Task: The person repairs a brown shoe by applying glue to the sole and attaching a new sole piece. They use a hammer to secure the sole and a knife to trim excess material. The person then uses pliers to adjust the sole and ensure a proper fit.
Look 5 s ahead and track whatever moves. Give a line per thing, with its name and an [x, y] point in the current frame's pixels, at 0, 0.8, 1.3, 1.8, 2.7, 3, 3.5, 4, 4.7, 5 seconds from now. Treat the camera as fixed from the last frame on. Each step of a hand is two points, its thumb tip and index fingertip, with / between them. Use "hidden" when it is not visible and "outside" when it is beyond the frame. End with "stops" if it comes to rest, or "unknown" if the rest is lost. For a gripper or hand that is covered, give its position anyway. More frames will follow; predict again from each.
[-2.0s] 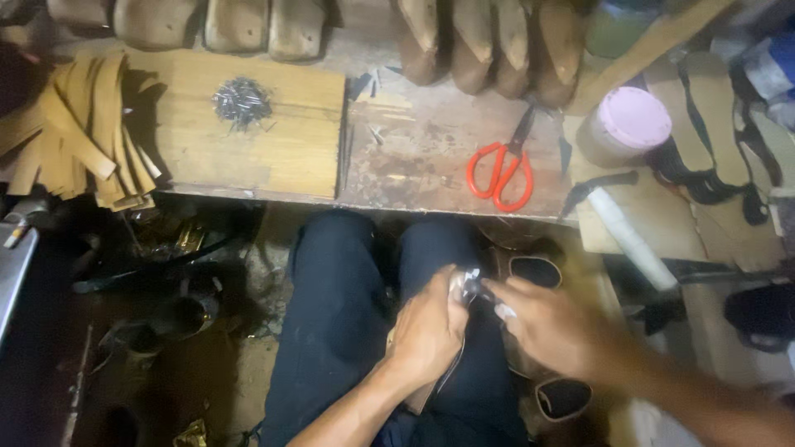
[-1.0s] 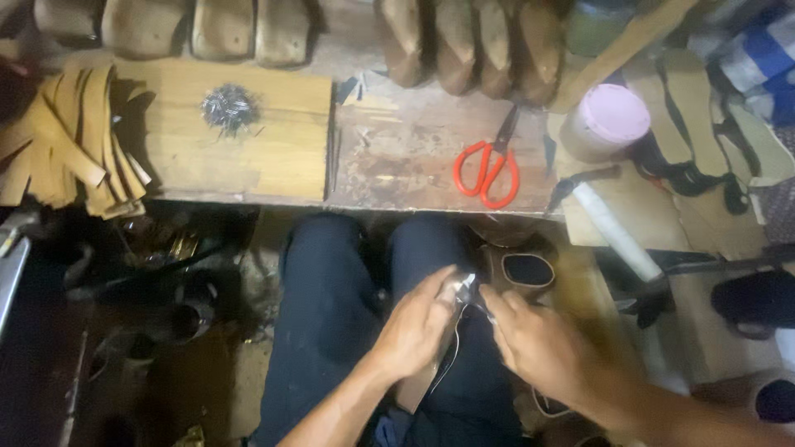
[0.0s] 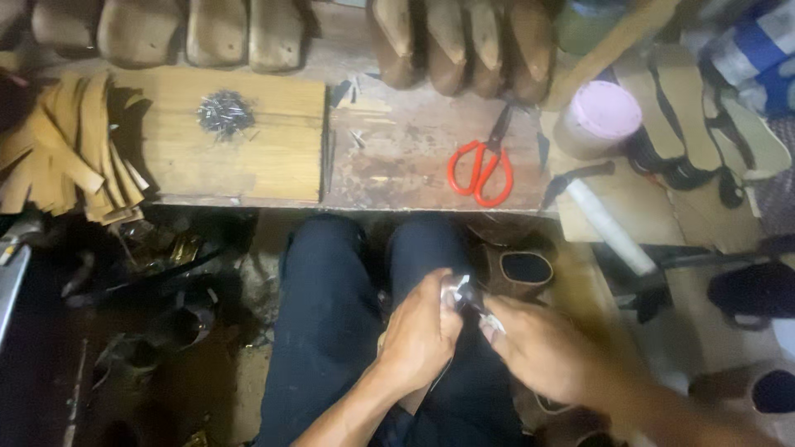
brown shoe on a last: [435, 341] [445, 345] [444, 351] [436, 358] [407, 376] [396, 358] [407, 342] [411, 340] [407, 334] [408, 334]
metal pliers with white-wrapped handles: [483, 315] [493, 326] [486, 344] [481, 352] [410, 373] [418, 411] [419, 418] stops
hammer with white handle: [604, 220] [604, 220] [604, 220] [604, 220] [604, 220] [604, 220] [582, 212] [468, 309] [479, 312] [526, 334]
left hand: [447, 310]/[444, 273] [462, 323]/[455, 283] [453, 327]/[454, 289] [452, 347]/[447, 296] [384, 353]/[402, 316] [365, 324]/[383, 289] [388, 314]/[404, 269] [399, 309]/[414, 267] [399, 296]/[412, 255] [397, 300]/[408, 250]
right hand: [488, 332]/[477, 294] [506, 351]/[487, 316] [486, 362]/[481, 330] [484, 375]/[482, 356] [433, 406]/[432, 344] [443, 409]/[448, 361] [577, 219]/[585, 195] [457, 316]/[452, 294] [461, 304]/[467, 286] [507, 327]/[494, 333]

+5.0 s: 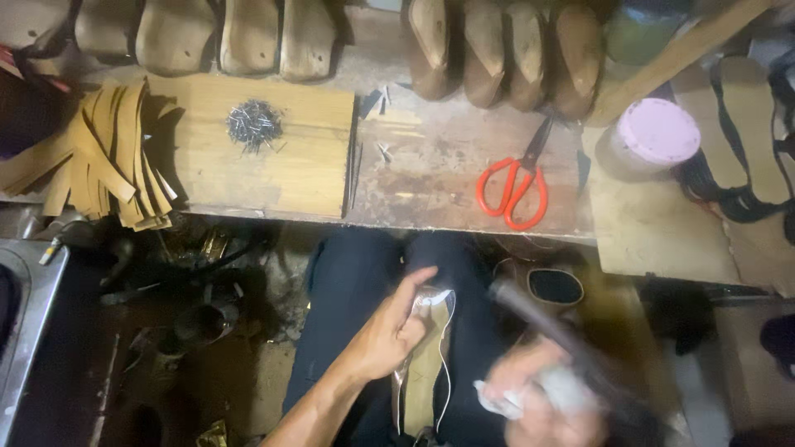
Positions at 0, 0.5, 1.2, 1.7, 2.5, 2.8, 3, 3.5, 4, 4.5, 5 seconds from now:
brown shoe on a last: [425, 363] [418, 366] [412, 356] [416, 352] [414, 350] [411, 348] [415, 348] [413, 355] [420, 374] [429, 371] [460, 385]
metal pliers with white-wrapped handles: [429, 441] [429, 441] [429, 441] [429, 441] [429, 441] [429, 441] [429, 441] [429, 441] [429, 441] outside [547, 442]
hammer with white handle: [553, 379] [477, 343] [461, 311] [488, 319] [467, 327] [452, 324] [604, 352] [587, 266] [668, 262] stops
left hand: [416, 326]/[431, 273] [419, 326]/[421, 259] [380, 250]/[420, 246] [388, 251]/[427, 250] [369, 244]/[419, 244] [380, 245]/[421, 244] [380, 249]/[421, 247] [429, 294]/[430, 275] [427, 306]/[427, 294] [441, 353]/[438, 300] [468, 394]/[467, 331]
right hand: [533, 379]/[517, 382] [463, 355]/[468, 330] [456, 340]/[460, 311] [477, 341]/[479, 309] [454, 335]/[456, 302] [443, 333]/[450, 300] [586, 356]/[569, 283] [571, 290]/[596, 280] [624, 296]/[633, 276] outside/[469, 437] outside/[517, 442]

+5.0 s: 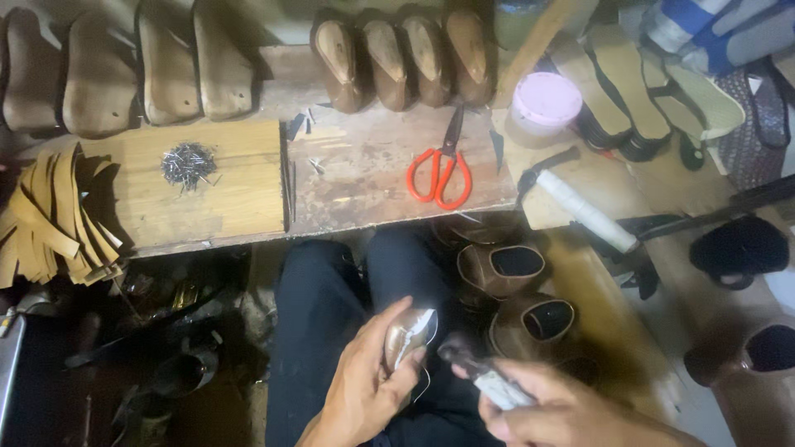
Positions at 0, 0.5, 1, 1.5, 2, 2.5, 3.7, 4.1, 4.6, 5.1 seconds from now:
brown shoe on a last: [407, 350] [417, 355] [433, 360] [400, 354] [337, 319] [344, 337] [344, 348] [352, 354] [339, 346] [344, 348]
metal pliers with white-wrapped handles: [489, 380] [467, 392] [488, 361] [427, 357] [350, 326] [348, 359] [337, 377] [371, 407] [352, 360] [352, 375]
left hand: [417, 357]/[405, 301] [422, 371]/[411, 311] [436, 380]/[429, 317] [411, 366]/[393, 314] [314, 322]/[318, 272] [330, 313]/[348, 286] [331, 337]/[346, 299] [357, 359]/[349, 307] [340, 354]/[339, 289] [329, 329]/[343, 293]
right hand: [493, 432]/[476, 395] [490, 407]/[456, 390] [520, 386]/[491, 369] [456, 378]/[439, 341] [408, 330]/[377, 285] [387, 359]/[376, 304] [389, 367]/[370, 319] [416, 391]/[410, 382] [412, 355]/[377, 307] [384, 363]/[366, 320]

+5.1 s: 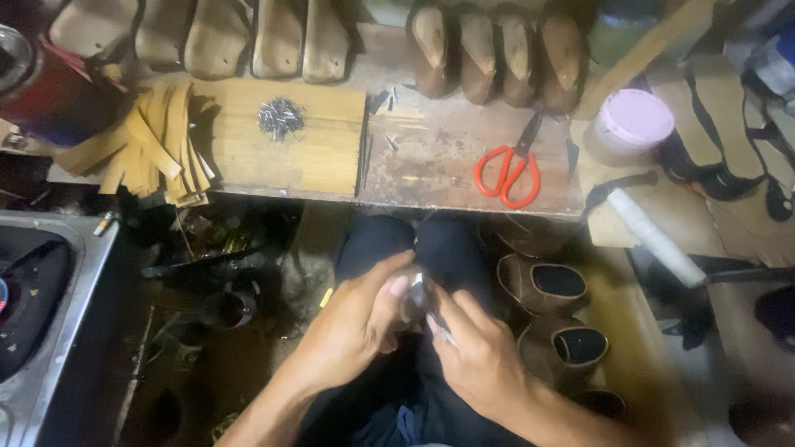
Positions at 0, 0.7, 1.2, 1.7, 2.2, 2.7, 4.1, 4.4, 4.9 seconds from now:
brown shoe on a last: [410, 304] [408, 292] [410, 309] [418, 303] [403, 300] [400, 304] [390, 317] [390, 318] [396, 308]
metal pliers with white-wrapped handles: [434, 319] [438, 304] [440, 335] [461, 327] [424, 317] [415, 319] [406, 313] [400, 317] [437, 308]
left hand: [404, 282]/[414, 256] [396, 268]/[408, 247] [401, 293]/[409, 269] [423, 322]/[423, 271] [394, 292]/[398, 259] [389, 288]/[396, 264] [378, 315]/[384, 278] [388, 313]/[388, 275] [375, 301]/[380, 271]
right hand: [437, 330]/[429, 287] [444, 322]/[434, 269] [437, 346]/[429, 302] [484, 358]/[450, 293] [429, 329]/[423, 282] [415, 333]/[417, 288] [409, 311]/[409, 278] [404, 320]/[402, 285] [427, 325]/[420, 324]

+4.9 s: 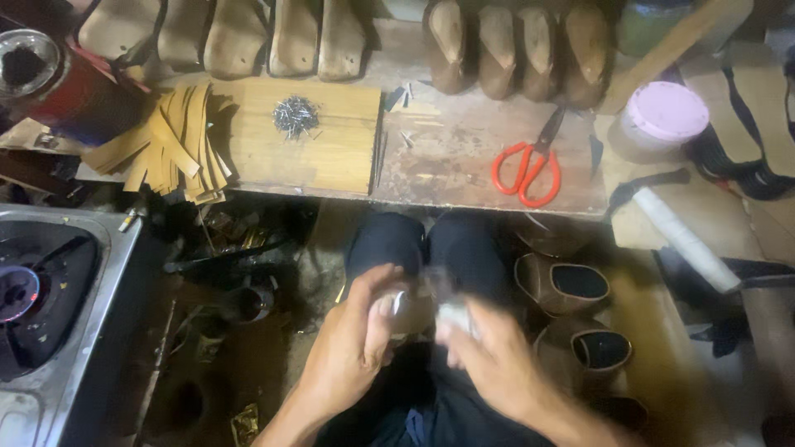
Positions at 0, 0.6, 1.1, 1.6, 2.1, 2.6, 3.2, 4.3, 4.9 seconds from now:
brown shoe on a last: [407, 310] [426, 311] [428, 311] [423, 314] [420, 315] [421, 313] stops
metal pliers with white-wrapped handles: [450, 310] [437, 349] [438, 365] [438, 375] [436, 388] [431, 396] [434, 384] [431, 397] [423, 376]
left hand: [386, 303]/[392, 272] [410, 314]/[414, 276] [419, 339]/[420, 304] [411, 346]/[414, 312] [411, 344]/[412, 314] [394, 352]/[400, 316] [394, 352]/[398, 315] [398, 358]/[411, 323] [396, 343]/[400, 317]
right hand: [439, 327]/[433, 326] [442, 363]/[441, 319] [458, 402]/[447, 334] [437, 402]/[428, 355] [427, 405]/[424, 387] [439, 414]/[413, 408] [430, 397]/[426, 407] [431, 409]/[409, 396] [419, 387]/[423, 381]

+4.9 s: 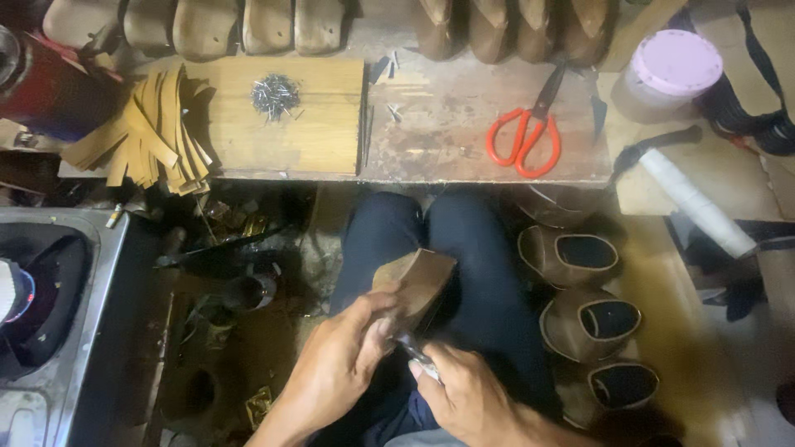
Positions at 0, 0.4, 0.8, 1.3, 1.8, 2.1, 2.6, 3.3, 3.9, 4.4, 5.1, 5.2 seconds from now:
brown shoe on a last: [411, 291] [413, 295] [411, 291] [395, 295] [413, 296] [427, 290] [426, 292] stops
metal pliers with white-wrapped handles: [420, 358] [431, 377] [420, 353] [408, 358] [429, 366] [429, 366] [429, 366] hidden hidden hidden hidden hidden
hammer with white handle: [689, 196] [689, 196] [689, 196] [689, 196] [666, 171] [654, 172] [515, 262] [494, 274] [614, 246] [529, 238] [522, 280] [477, 268]
left hand: [387, 328]/[391, 301] [393, 344]/[396, 311] [385, 317]/[389, 295] [361, 293]/[374, 283] [406, 217]/[408, 221] [442, 204]/[444, 214] [446, 207]/[450, 220] [426, 192]/[451, 222] [418, 189]/[447, 222] [410, 183]/[446, 217] stops
right hand: [415, 370]/[420, 363] [432, 390]/[427, 394] [420, 370]/[429, 366] [416, 370]/[428, 367] [650, 189]/[670, 165] [655, 188]/[666, 162] [503, 280]/[504, 262] [490, 298]/[501, 284] [574, 303]/[552, 294] [559, 246]/[521, 230] [476, 282]/[487, 256] [475, 288]/[487, 266]

